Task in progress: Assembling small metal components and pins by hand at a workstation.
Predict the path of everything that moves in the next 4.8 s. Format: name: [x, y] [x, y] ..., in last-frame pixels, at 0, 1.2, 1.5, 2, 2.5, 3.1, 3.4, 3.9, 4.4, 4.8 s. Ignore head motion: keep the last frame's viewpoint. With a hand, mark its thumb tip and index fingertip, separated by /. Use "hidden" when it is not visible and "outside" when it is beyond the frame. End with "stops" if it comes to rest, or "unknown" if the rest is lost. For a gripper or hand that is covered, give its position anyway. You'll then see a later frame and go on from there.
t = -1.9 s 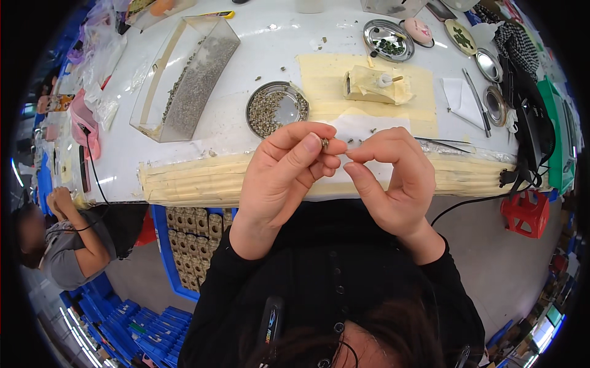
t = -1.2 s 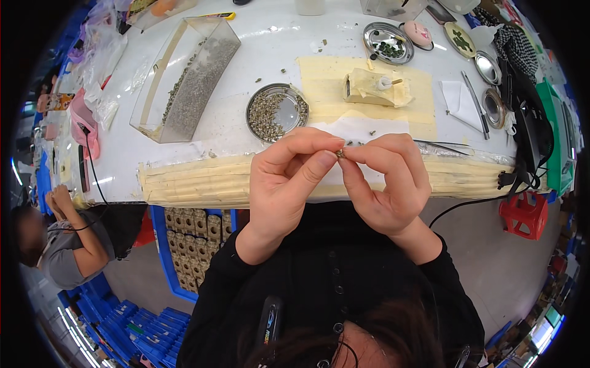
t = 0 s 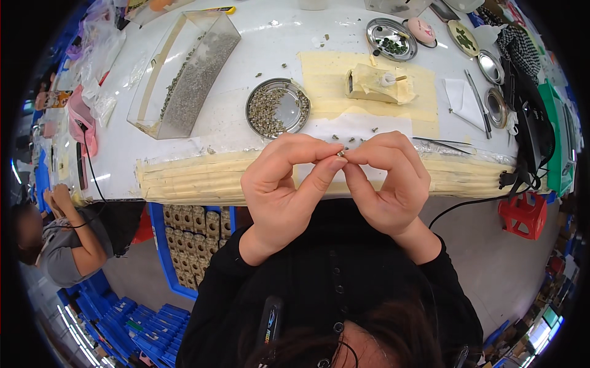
small metal component: [340, 154] [338, 166] [342, 167] [335, 153] [338, 149] [345, 156] [345, 156] [345, 155] [342, 153] [336, 155]
thin glue applicator needle: [399, 78] [399, 78] [399, 78] [399, 78] [408, 80] [380, 155] [378, 155] [377, 155] [416, 83] [401, 78]
left hand: [339, 164]/[334, 150] [327, 175]/[329, 157] [333, 173]/[337, 157] [327, 155]/[326, 146] [330, 151]/[328, 143] [339, 160]/[335, 151] [338, 161]/[334, 152] [337, 159]/[334, 151] [333, 158]/[333, 150] [331, 156]/[328, 148]
right hand: [346, 159]/[352, 152] [346, 166]/[342, 166] [348, 166]/[343, 166] [396, 121]/[398, 112] [416, 86]/[424, 82] [402, 157]/[401, 140] [397, 155]/[395, 143] [394, 153]/[395, 143] [429, 82]/[434, 82] [378, 118]/[381, 107]

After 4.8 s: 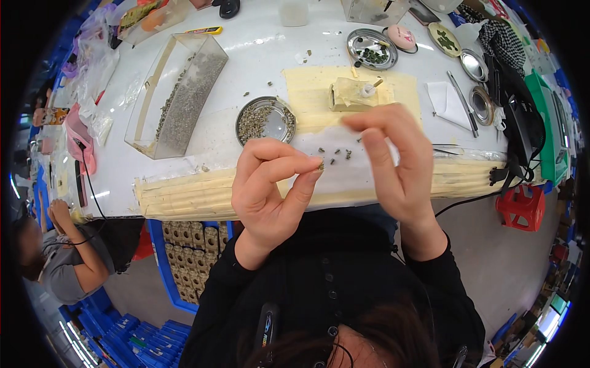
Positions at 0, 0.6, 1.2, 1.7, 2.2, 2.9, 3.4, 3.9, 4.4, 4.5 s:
small metal component: [321, 167] [327, 179] [326, 164] [324, 167] [327, 169] [327, 168] [325, 164] [329, 163] stops
left hand: [316, 169]/[312, 161] [325, 181]/[322, 171] [318, 170]/[315, 161] [321, 175]/[317, 163] [320, 172]/[319, 165] [320, 173]/[321, 164] [311, 168]/[312, 162] [314, 170]/[315, 161] stops
right hand: [358, 129]/[361, 117] [329, 175]/[326, 174] [334, 163]/[328, 163] [334, 160]/[325, 165] [335, 163]/[326, 167] [335, 168]/[332, 165] [329, 166]/[330, 162] [333, 162]/[336, 161] stops

